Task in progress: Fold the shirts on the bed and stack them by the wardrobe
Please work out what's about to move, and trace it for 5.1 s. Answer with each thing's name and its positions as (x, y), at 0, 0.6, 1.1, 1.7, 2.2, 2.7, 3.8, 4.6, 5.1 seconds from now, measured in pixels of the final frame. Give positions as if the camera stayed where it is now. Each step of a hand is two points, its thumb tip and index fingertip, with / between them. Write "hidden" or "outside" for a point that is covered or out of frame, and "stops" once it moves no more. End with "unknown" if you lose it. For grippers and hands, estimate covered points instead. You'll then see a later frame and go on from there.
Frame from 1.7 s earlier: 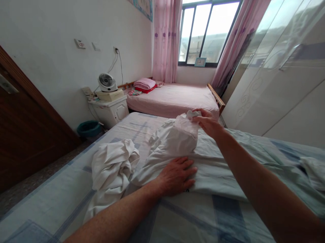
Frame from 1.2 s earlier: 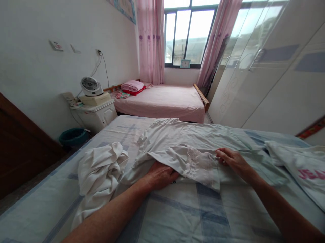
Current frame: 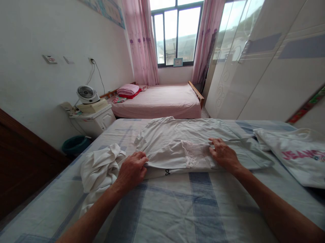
pale green shirt with lace sleeves and black lettering: (192, 145) (188, 145) (192, 146) (191, 148) (183, 146) (181, 147) (191, 152) (184, 151) (187, 149)
left hand: (143, 164)/(149, 162) (166, 180)/(171, 164) (165, 181)/(170, 163) (152, 143)/(153, 140) (151, 125)/(149, 122) unknown
right hand: (211, 146)/(208, 139) (176, 137)/(176, 140) (177, 153)/(175, 141) (236, 138)/(234, 135) (216, 121)/(220, 116) (213, 122)/(209, 119) (244, 141)/(234, 139) (171, 125)/(173, 122) (185, 121)/(189, 115)

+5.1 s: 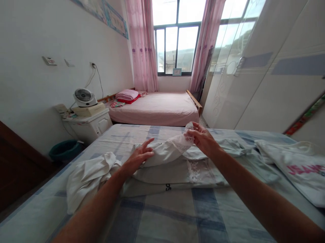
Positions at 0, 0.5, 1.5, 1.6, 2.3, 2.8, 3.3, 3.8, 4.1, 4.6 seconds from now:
left hand: (154, 153)/(155, 140) (167, 140)/(169, 142) (155, 159)/(157, 156) (155, 162)/(155, 154) (157, 161)/(153, 155) (156, 176)/(158, 153) (150, 162)/(162, 158) (177, 180)/(184, 168) (178, 179)/(184, 168) (139, 143)/(138, 142)
right hand: (188, 131)/(191, 124) (190, 133)/(192, 122) (178, 162)/(173, 150) (179, 167)/(174, 161) (185, 172)/(178, 158) (187, 167)/(184, 154) (197, 154)/(193, 149) (178, 149)/(180, 151) (187, 146)/(183, 137) (172, 155)/(169, 146)

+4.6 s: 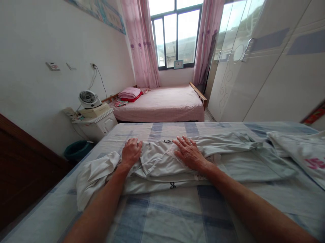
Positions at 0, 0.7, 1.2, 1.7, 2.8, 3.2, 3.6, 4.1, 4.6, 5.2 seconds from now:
pale green shirt with lace sleeves and black lettering: (196, 162) (197, 160) (197, 162) (195, 161) (198, 159) (198, 159) (202, 159) (207, 157) (250, 158) (237, 154)
left hand: (142, 141)/(141, 140) (143, 142)/(144, 138) (176, 162)/(178, 153) (176, 163)/(178, 152) (141, 156)/(138, 148) (143, 165)/(137, 175) (151, 167)/(148, 167) (166, 149)/(165, 142) (247, 135)/(238, 131) (236, 167)/(231, 153)
right hand: (175, 151)/(173, 142) (175, 153)/(173, 145) (236, 127)/(235, 130) (239, 125)/(238, 129) (219, 151)/(215, 138) (200, 172)/(195, 158) (201, 169)/(196, 156) (216, 152)/(207, 144) unknown

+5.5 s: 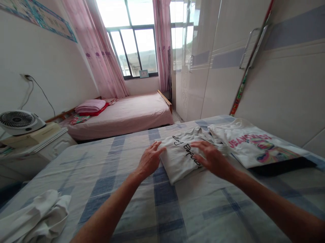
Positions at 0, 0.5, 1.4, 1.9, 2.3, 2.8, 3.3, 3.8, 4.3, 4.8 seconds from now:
pale green shirt with lace sleeves and black lettering: (187, 153) (189, 148) (169, 122) (169, 160) (171, 158) stops
left hand: (159, 158)/(167, 148) (160, 142)/(160, 145) (144, 127)/(148, 126) (158, 152)/(162, 147) (148, 158)/(146, 164) (147, 156)/(148, 157) (161, 144)/(155, 139) (158, 147)/(156, 140) (151, 153)/(150, 153) (153, 145)/(149, 136)
right hand: (196, 156)/(191, 146) (178, 164)/(170, 158) (198, 126)/(190, 123) (166, 153)/(161, 143) (181, 147)/(177, 141) (178, 145)/(175, 141) (173, 139)/(174, 134) (171, 141)/(172, 135) (189, 145)/(189, 145) (182, 142)/(182, 143)

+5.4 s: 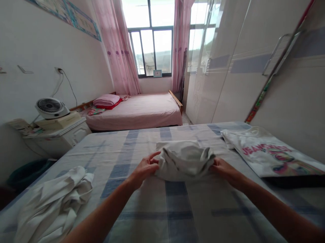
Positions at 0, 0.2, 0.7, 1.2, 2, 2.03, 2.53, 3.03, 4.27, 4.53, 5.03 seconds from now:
pale green shirt with lace sleeves and black lettering: (183, 161) (185, 170) (184, 156) (181, 156) (180, 156) (181, 157) (180, 157) (179, 156) (186, 143) (242, 113) (267, 144)
left hand: (161, 165)/(162, 150) (165, 177)/(163, 153) (164, 155)/(166, 158) (160, 152)/(159, 152) (177, 156)/(179, 147) (177, 157)/(178, 148) (171, 155)/(167, 147) (179, 168)/(190, 161) (172, 158)/(174, 145) (171, 159)/(173, 150) (172, 159)/(174, 157)
right hand: (206, 164)/(199, 160) (205, 176)/(196, 161) (206, 158)/(202, 161) (205, 154)/(205, 153) (181, 155)/(178, 145) (181, 155)/(178, 146) (189, 149)/(191, 143) (189, 149)/(191, 143) (198, 141)/(197, 139) (257, 118)/(258, 112) (287, 156)/(294, 154)

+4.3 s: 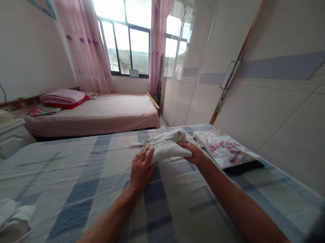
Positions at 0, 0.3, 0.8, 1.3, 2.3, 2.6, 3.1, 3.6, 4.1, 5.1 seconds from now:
pale green shirt with lace sleeves and black lettering: (165, 146) (210, 117) (226, 142) (229, 149) stops
white shirt: (14, 219) (14, 219) (14, 219) (14, 219) (14, 219) outside outside outside (99, 241) (112, 226)
left hand: (151, 164)/(153, 149) (150, 164)/(152, 155) (151, 164)/(153, 161) (152, 165)/(153, 160) (58, 229)/(70, 207) outside outside (114, 173)/(112, 179) (111, 184)/(109, 185) (137, 188)/(144, 174)
right hand: (176, 143)/(175, 141) (220, 121)/(220, 117) (238, 150)/(242, 148) (218, 176)/(219, 162) (191, 170)/(189, 160) (190, 170)/(189, 161) (191, 172)/(190, 162) (193, 174)/(190, 164) (161, 190)/(164, 188) (158, 176)/(152, 170)

